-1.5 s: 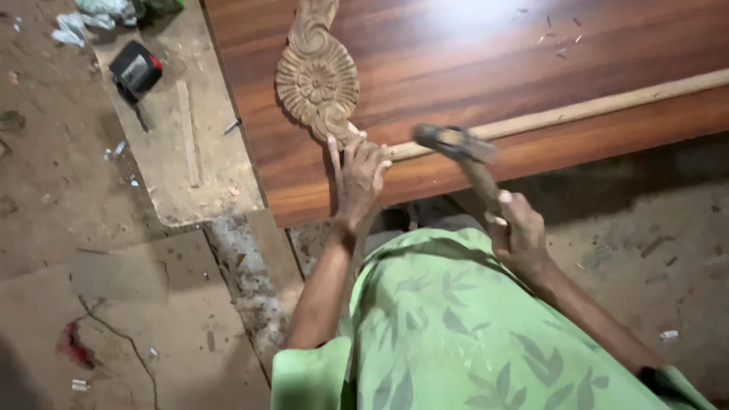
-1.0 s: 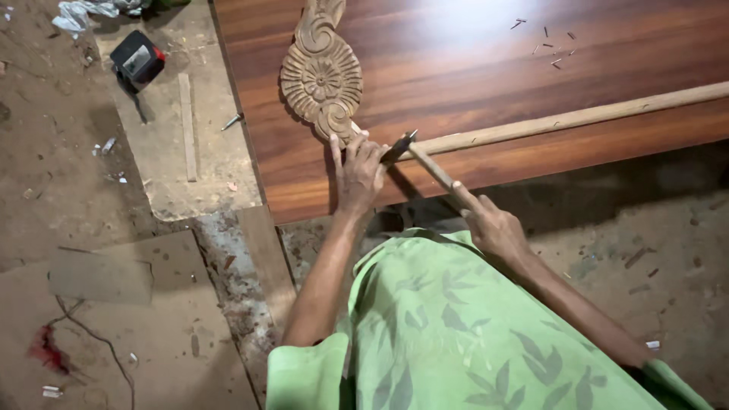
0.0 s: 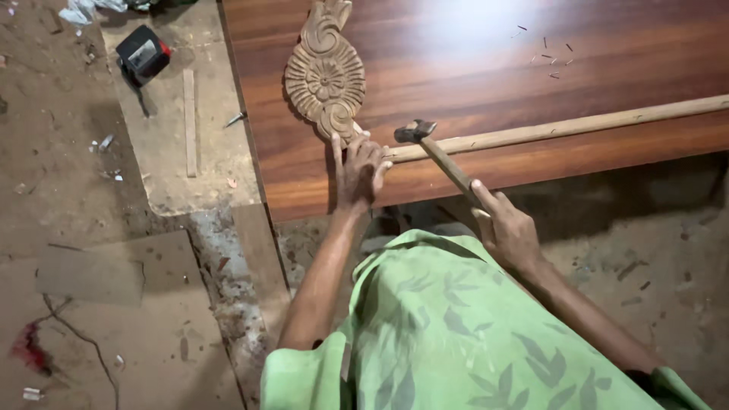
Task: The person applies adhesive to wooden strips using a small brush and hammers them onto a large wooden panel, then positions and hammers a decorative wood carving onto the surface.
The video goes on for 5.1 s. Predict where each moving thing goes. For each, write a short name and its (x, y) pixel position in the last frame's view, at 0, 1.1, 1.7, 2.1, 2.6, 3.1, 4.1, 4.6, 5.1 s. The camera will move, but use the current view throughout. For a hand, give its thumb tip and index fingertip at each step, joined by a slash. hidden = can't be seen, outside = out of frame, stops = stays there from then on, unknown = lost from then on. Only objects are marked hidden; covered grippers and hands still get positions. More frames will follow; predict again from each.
hammer with wooden handle: (458, 178) (483, 193) (483, 193) (489, 188) (459, 184) (473, 183) (486, 186) (486, 179) (495, 213)
small metal nail punch: (235, 120) (227, 124) (388, 153) (386, 155) (388, 157) (390, 155) (392, 154) (393, 153) (369, 144)
left hand: (387, 163)/(386, 150) (238, 132)/(234, 120) (388, 158)/(385, 154) (387, 158)/(385, 154) (387, 159)/(384, 156) (389, 159)/(386, 155) (393, 158)/(389, 153) (391, 157)/(389, 153) (368, 149)/(370, 145)
right hand: (471, 214)/(469, 180) (494, 229)/(506, 200) (491, 228)/(504, 199) (495, 223)/(508, 193) (475, 215)/(475, 180) (491, 210)/(487, 178) (496, 216)/(503, 181) (499, 213)/(506, 176) (492, 232)/(502, 194)

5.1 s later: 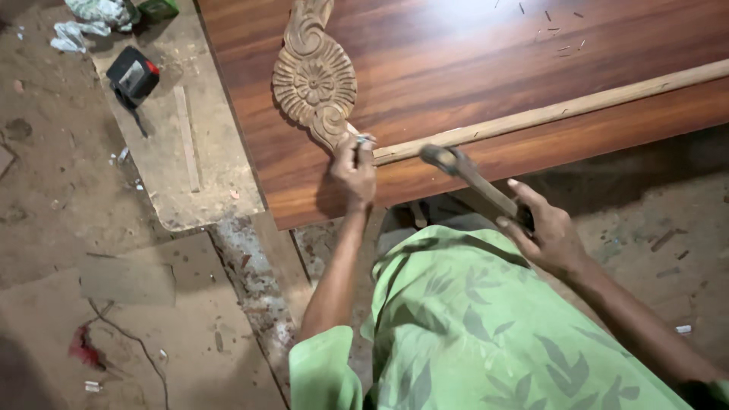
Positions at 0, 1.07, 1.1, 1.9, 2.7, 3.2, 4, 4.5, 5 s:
hammer with wooden handle: (499, 199) (472, 169) (472, 169) (458, 151) (462, 182) (486, 168) (528, 91) (501, 75) (501, 75)
small metal nail punch: (363, 140) (389, 146) (389, 146) (390, 145) (342, 154) (307, 149) (253, 141) (236, 133) hidden
left hand: (364, 143)/(366, 139) (391, 150)/(388, 145) (389, 150)/(388, 146) (388, 149)/(388, 145) (346, 155)/(346, 146) (384, 167)/(378, 150) (259, 145)/(259, 134) (234, 139)/(219, 118) (407, 184)/(383, 158)
right hand: (497, 220)/(505, 179) (476, 185)/(474, 150) (475, 184)/(472, 149) (468, 171)/(455, 135) (456, 192)/(443, 165) (465, 191)/(443, 172) (500, 87)/(497, 66) (496, 116)/(496, 88) (583, 196)/(587, 173)

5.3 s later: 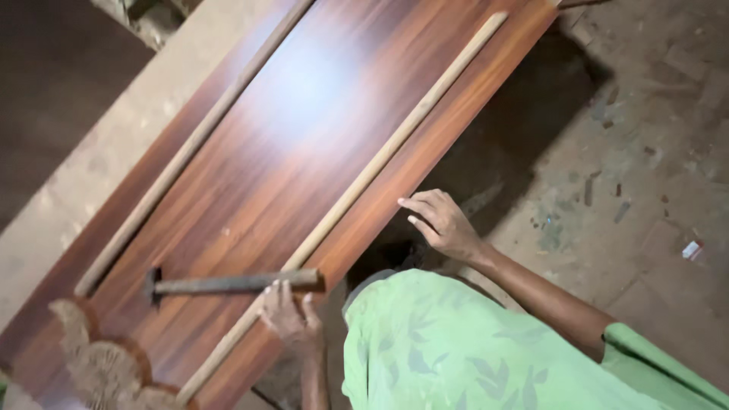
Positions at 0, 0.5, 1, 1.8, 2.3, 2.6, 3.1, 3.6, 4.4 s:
flat wooden glue stick: hidden outside outside outside outside outside (288, 208) (137, 398) (136, 406)
left hand: (307, 297)/(284, 284) (387, 75)/(383, 58) (370, 33)/(350, 25) (366, 45)/(348, 37) (367, 37)/(349, 30) (369, 23)/(350, 13) (394, 308)/(388, 307) (396, 355)/(392, 351) (366, 383)/(365, 380)
right hand: (412, 220)/(403, 202) (517, 54)/(515, 36) outside outside outside outside (316, 178)/(301, 178) (176, 337)/(162, 345) (178, 339)/(167, 347)

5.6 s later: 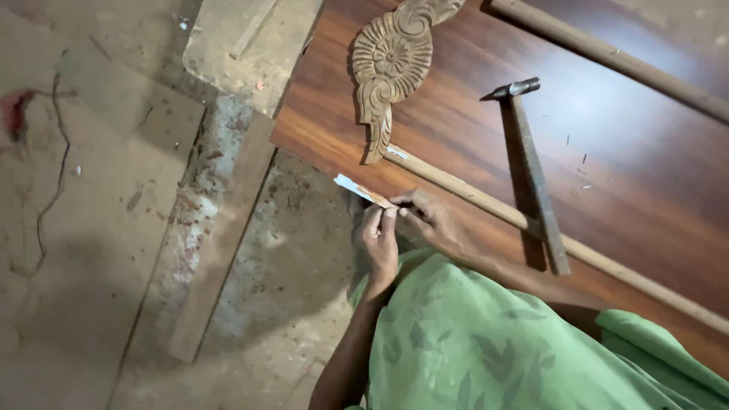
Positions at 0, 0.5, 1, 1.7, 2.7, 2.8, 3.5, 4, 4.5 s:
flat wooden glue stick: (374, 197) (316, 183) (320, 173) (319, 176) stops
left hand: (388, 210)/(390, 202) (321, 194)/(327, 189) (323, 186)/(329, 182) (320, 188)/(326, 185) stops
right hand: (405, 207)/(399, 194) (411, 187)/(407, 156) (414, 190)/(407, 165) (413, 195)/(406, 168) (421, 194)/(414, 163) (419, 192)/(412, 163) (422, 196)/(414, 172) (424, 203)/(415, 169) (431, 202)/(413, 166)

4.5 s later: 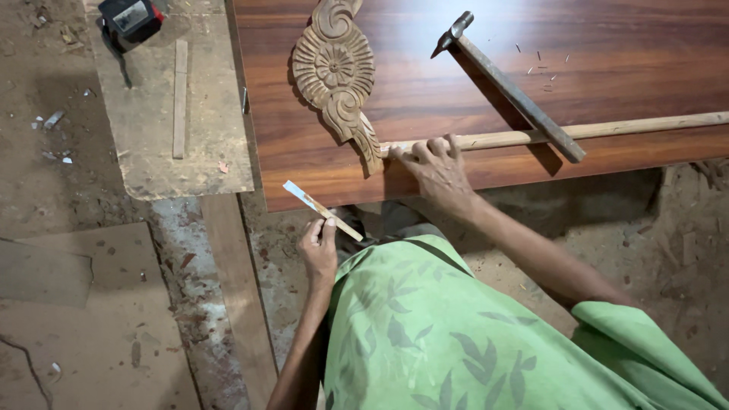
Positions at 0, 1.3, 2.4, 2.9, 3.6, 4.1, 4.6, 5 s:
flat wooden glue stick: (323, 211) (319, 208) (318, 207) (317, 209) (317, 208) (319, 209) (416, 168) (563, 153)
left hand: (331, 220)/(331, 215) (327, 217)/(328, 213) (327, 218)/(328, 214) (327, 220)/(329, 216) (328, 220)/(330, 216) (332, 218)/(334, 217) (448, 196)/(450, 192) (611, 191)/(613, 177)
right hand: (430, 166)/(397, 146) (415, 173)/(397, 153) (407, 168)/(388, 149) (431, 171)/(413, 147) (412, 172)/(402, 147) (413, 177)/(397, 152) (477, 189)/(486, 155) (638, 190)/(655, 164)

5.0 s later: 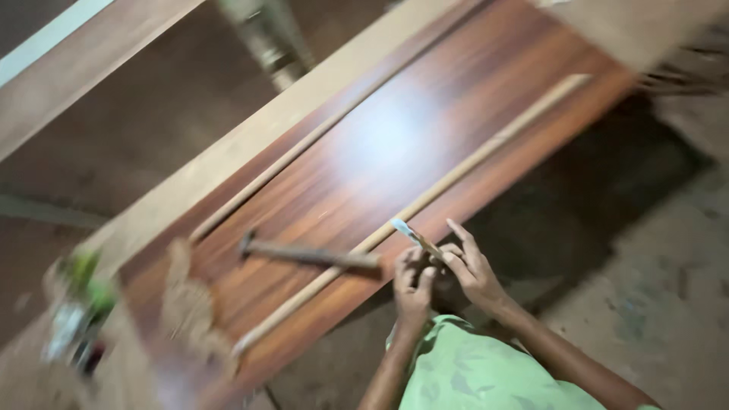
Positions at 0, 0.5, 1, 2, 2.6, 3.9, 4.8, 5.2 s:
flat wooden glue stick: (421, 241) (622, 39) outside outside outside stops
left hand: (429, 271)/(426, 257) (490, 99)/(488, 89) (483, 73)/(468, 65) (475, 92)/(461, 86) (468, 102)/(455, 96) (464, 108)/(451, 101) (471, 97)/(459, 87) (473, 94)/(460, 86)
right hand: (450, 257)/(453, 224) (639, 79)/(649, 54) outside outside outside (651, 2)/outside outside outside

